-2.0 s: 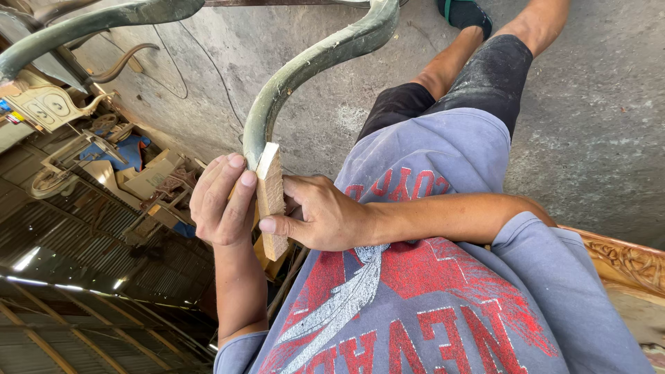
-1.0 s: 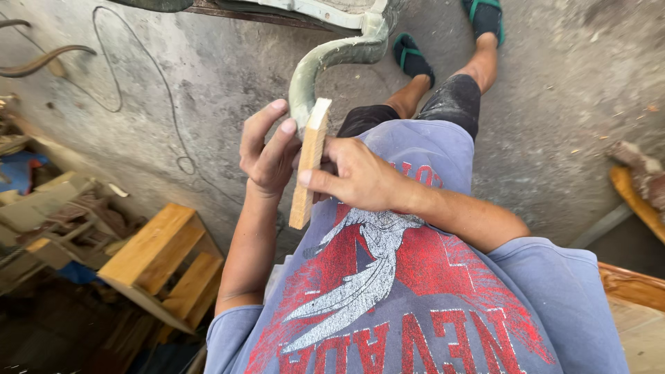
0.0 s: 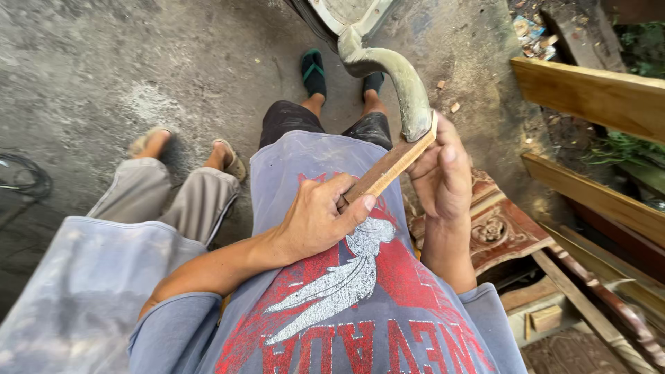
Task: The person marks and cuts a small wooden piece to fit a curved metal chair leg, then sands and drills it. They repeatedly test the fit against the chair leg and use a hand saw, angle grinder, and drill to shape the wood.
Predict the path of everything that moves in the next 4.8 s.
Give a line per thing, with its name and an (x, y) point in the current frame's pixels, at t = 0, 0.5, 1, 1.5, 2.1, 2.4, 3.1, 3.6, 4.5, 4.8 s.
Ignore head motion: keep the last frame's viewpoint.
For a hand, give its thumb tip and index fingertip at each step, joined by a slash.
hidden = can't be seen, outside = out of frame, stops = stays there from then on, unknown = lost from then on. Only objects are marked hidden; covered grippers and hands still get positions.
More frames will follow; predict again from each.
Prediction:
small wooden piece: (390, 166) (386, 167) (388, 170) (392, 162) (389, 163) (391, 168) (395, 163) (378, 151) (370, 143) (360, 169)
left hand: (372, 199)/(356, 204) (362, 203)/(350, 199) (425, 169)/(404, 143) (430, 144)/(414, 135) (435, 132)/(423, 126) (433, 133)/(423, 124) (435, 124)/(425, 122) (425, 108)/(412, 107) (423, 107)/(407, 102) (403, 137)/(393, 130)
right hand: (453, 152)/(424, 113) (434, 135)/(427, 109) (433, 131)/(422, 109) (441, 125)/(432, 104) (442, 41)/(435, 48) (449, 23)/(439, 33) (450, 18)/(439, 30) (441, 26)/(432, 35) (434, 26)/(421, 37) (449, 42)/(432, 51)

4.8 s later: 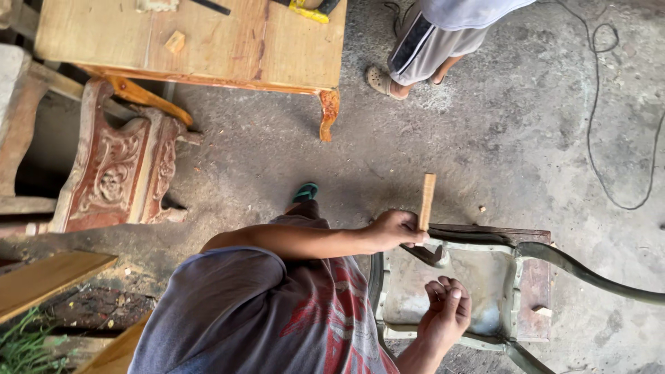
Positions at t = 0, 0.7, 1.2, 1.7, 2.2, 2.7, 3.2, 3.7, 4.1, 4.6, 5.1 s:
small wooden piece: (426, 203) (357, 83) (500, 94) (607, 50) outside outside outside outside outside outside outside
left hand: (426, 239)/(425, 236) (360, 109)/(366, 109) (492, 111)/(497, 112) (602, 65)/(600, 70) outside outside outside outside outside outside outside
right hand: (458, 293)/(453, 283) (443, 217)/(461, 218) (491, 210)/(504, 220) (601, 154)/(611, 161) (651, 113)/(635, 127) outside outside outside outside outside outside

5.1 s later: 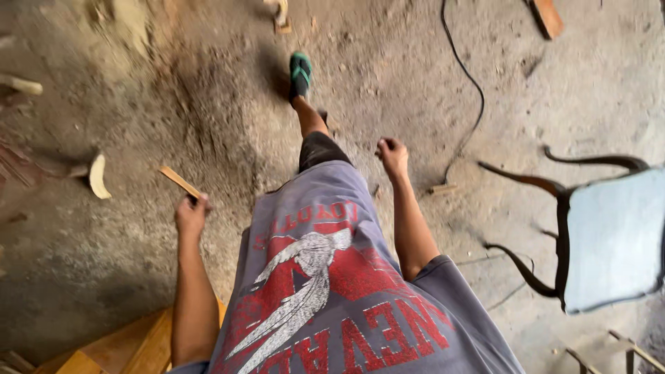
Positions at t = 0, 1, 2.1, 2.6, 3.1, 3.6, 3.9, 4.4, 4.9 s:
small wooden piece: (183, 184) outside (409, 297) outside outside outside outside outside outside
black pencil: hidden hidden (284, 289) (353, 364) outside outside outside outside outside
left hand: (205, 189)/(205, 193) outside (383, 297)/(390, 293) outside outside outside outside outside outside
right hand: (378, 136)/(377, 135) outside (291, 278)/(281, 281) (345, 335)/(336, 335) outside outside outside outside outside

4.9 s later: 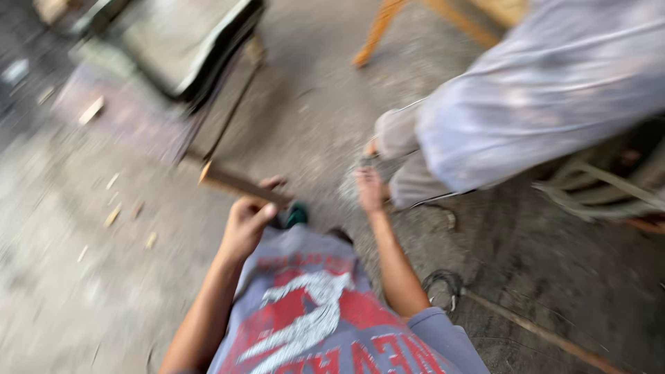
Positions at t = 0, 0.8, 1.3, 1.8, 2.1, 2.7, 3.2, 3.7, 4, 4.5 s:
small wooden piece: (244, 186) outside outside outside outside outside outside outside outside outside
black pencil: (356, 257) outside outside outside outside outside outside outside outside outside
left hand: (275, 209)/(283, 187) outside outside outside outside outside outside outside outside outside
right hand: (356, 167)/(356, 165) outside outside outside outside outside outside outside outside outside

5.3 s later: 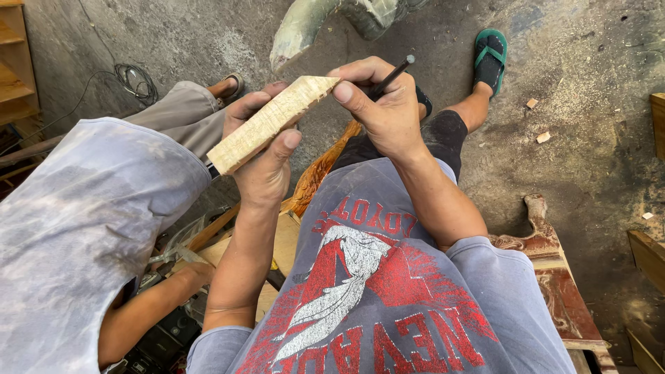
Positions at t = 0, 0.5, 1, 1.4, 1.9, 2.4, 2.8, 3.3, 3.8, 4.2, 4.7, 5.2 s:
small wooden piece: (272, 124) (269, 113) (317, 96) (314, 80) (189, 85) (114, 9) outside outside outside outside outside outside
black pencil: (390, 79) (386, 91) (408, 60) (398, 30) (238, 148) (49, 18) outside outside hidden hidden hidden hidden
left hand: (292, 138)/(264, 100) (289, 116)/(269, 87) (317, 112)/(302, 87) (308, 95)/(292, 75) (152, 83)/(163, 60) outside outside outside outside outside outside outside
right hand: (339, 89)/(336, 78) (333, 100)/(334, 93) (358, 91)/(361, 82) (360, 71)/(364, 65) (241, 164)/(247, 149) (124, 74)/(143, 84) outside outside outside outside outside unknown

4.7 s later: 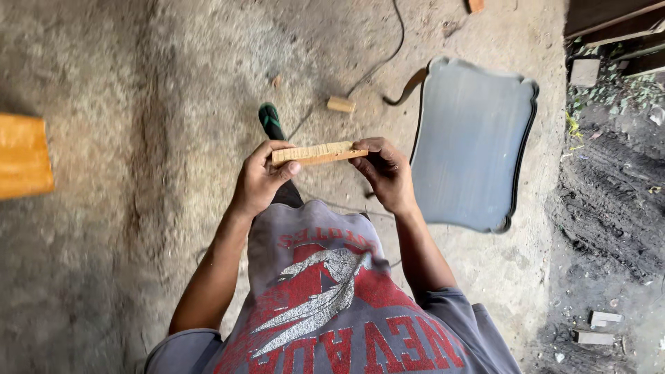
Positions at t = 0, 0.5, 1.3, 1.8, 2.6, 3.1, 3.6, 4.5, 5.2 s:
small wooden piece: (319, 154) outside outside outside outside stops
left hand: (295, 164)/(293, 150) outside outside outside outside outside outside outside outside
right hand: (355, 161)/(358, 149) outside outside outside outside outside outside outside outside

